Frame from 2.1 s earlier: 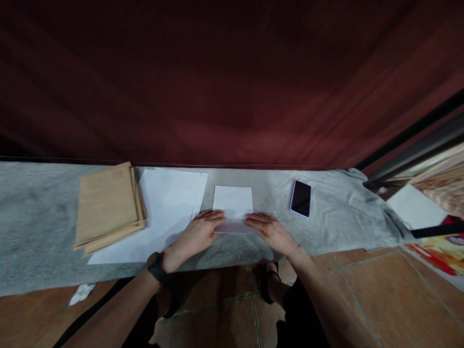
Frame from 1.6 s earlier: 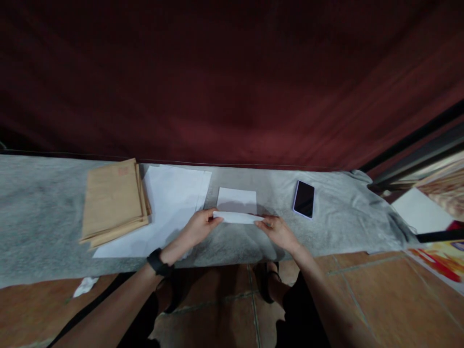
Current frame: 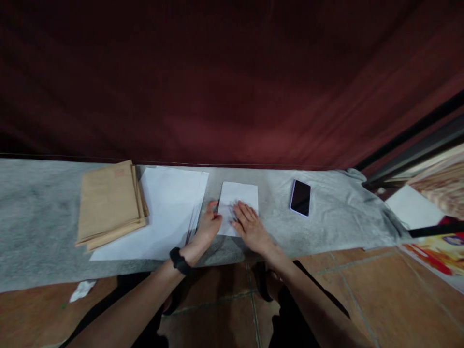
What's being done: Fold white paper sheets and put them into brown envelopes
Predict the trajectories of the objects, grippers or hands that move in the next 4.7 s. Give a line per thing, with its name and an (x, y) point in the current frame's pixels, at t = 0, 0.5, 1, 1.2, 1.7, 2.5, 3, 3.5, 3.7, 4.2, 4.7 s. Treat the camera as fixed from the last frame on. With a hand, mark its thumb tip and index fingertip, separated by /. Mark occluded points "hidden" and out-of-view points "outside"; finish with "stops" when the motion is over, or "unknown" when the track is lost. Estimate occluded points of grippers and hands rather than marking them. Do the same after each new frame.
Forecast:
left hand: (220, 218)/(220, 203) (220, 220)/(224, 212) (221, 211)/(224, 210) (244, 226)/(248, 214) (228, 222)/(232, 208) (230, 237)/(242, 225) (227, 239)/(234, 225) (224, 242)/(233, 226) (241, 243)/(246, 226) (239, 222)/(242, 207) (228, 246)/(239, 230)
right hand: (236, 223)/(234, 207) (261, 225)/(250, 211) (261, 236)/(242, 222) (262, 239)/(241, 225) (266, 235)/(243, 224) (261, 234)/(242, 223) (252, 230)/(242, 224) (261, 241)/(245, 225) (259, 238)/(243, 226) (254, 240)/(241, 226) (257, 234)/(245, 224)

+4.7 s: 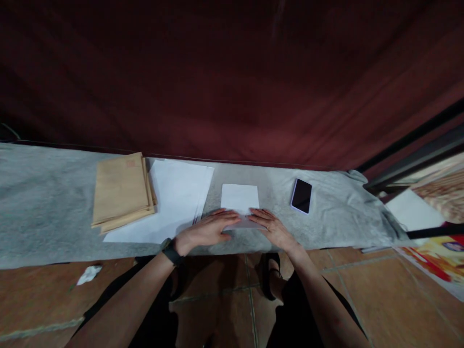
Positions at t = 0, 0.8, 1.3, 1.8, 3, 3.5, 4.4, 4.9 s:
left hand: (230, 236)/(241, 221) (223, 227)/(238, 218) (225, 227)/(239, 219) (225, 224)/(233, 221) (227, 212)/(226, 218) (227, 205)/(225, 212) (224, 200)/(223, 207) (224, 200)/(221, 202)
right hand: (257, 227)/(246, 217) (263, 226)/(249, 216) (264, 227)/(250, 218) (256, 226)/(248, 220) (258, 218)/(257, 221) (255, 205)/(255, 211) (255, 202)/(255, 203) (254, 201)/(257, 197)

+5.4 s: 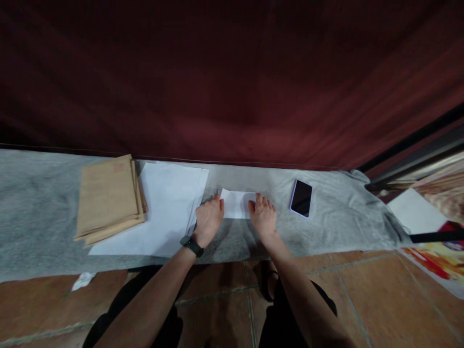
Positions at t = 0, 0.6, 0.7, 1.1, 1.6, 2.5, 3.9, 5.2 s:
folded white paper sheet: (238, 204) (237, 203) (236, 204) (235, 203) (238, 202) (237, 205) (246, 196) (238, 210)
left hand: (221, 201)/(217, 201) (221, 200)/(217, 200) (221, 200)/(217, 200) (231, 204)/(229, 197) (239, 210)/(235, 195) (230, 209)/(224, 194) (241, 207)/(239, 188) (244, 223)/(241, 206)
right hand: (252, 203)/(257, 196) (234, 210)/(239, 196) (234, 210)/(239, 195) (236, 210)/(239, 196) (241, 209)/(243, 195) (244, 212)/(245, 197) (253, 207)/(249, 202) (252, 206)/(255, 193)

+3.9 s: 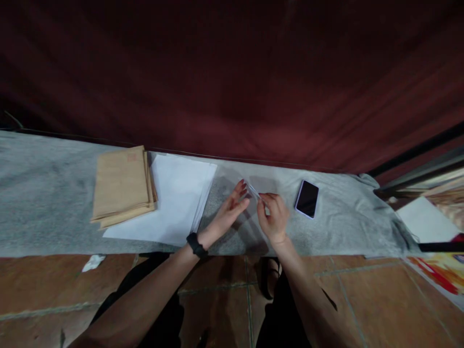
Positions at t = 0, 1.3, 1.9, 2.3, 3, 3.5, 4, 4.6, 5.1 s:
folded white paper sheet: (253, 191) (243, 206) (242, 206) (243, 208) (242, 205) (242, 208) stops
left hand: (248, 201)/(247, 184) (249, 218)/(246, 202) (239, 217)/(241, 201) (234, 216)/(234, 200) (236, 224)/(241, 207) (232, 229)/(233, 210) (225, 224)/(232, 215) (229, 200)/(228, 204) (227, 203)/(228, 194)
right hand: (260, 203)/(256, 198) (258, 202)/(261, 191) (242, 214)/(244, 199) (253, 216)/(257, 200) (243, 224)/(242, 205) (247, 228)/(250, 209) (249, 224)/(252, 208) (265, 204)/(266, 211) (261, 202)/(263, 196)

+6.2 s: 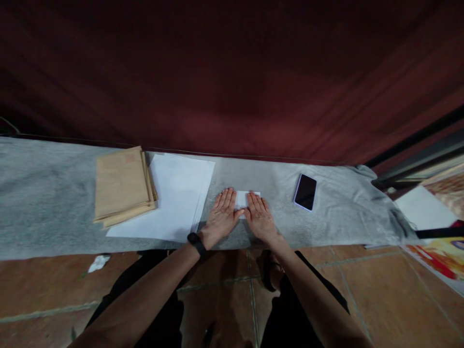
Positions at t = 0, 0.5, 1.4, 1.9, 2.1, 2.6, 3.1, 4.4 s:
folded white paper sheet: (241, 204) (243, 204) (241, 204) (243, 203) (242, 187) (244, 195) stops
left hand: (241, 211)/(235, 193) (234, 210)/(227, 192) (230, 209)/(225, 193) (230, 204)/(226, 186) (226, 190)/(216, 169) (242, 209)/(244, 195) (252, 224)/(249, 204) (240, 208)/(238, 192)
right hand: (246, 211)/(247, 196) (256, 209)/(259, 195) (256, 205)/(255, 192) (257, 199)/(252, 192) (263, 187)/(258, 187) (259, 206)/(253, 207) (253, 209)/(247, 198) (255, 208)/(255, 197)

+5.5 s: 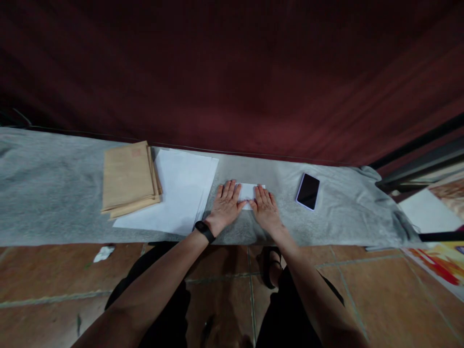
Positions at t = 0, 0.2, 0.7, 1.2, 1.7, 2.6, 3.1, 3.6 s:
left hand: (244, 202)/(240, 186) (243, 202)/(238, 186) (239, 201)/(236, 186) (235, 200)/(232, 186) (234, 204)/(236, 190) (231, 211)/(242, 204) (233, 211)/(240, 202) (237, 204)/(235, 189)
right hand: (251, 202)/(256, 189) (256, 203)/(261, 190) (253, 206)/(257, 191) (251, 212)/(256, 195) (254, 211)/(260, 195) (257, 210)/(259, 195) (246, 212)/(246, 198) (245, 204)/(247, 190)

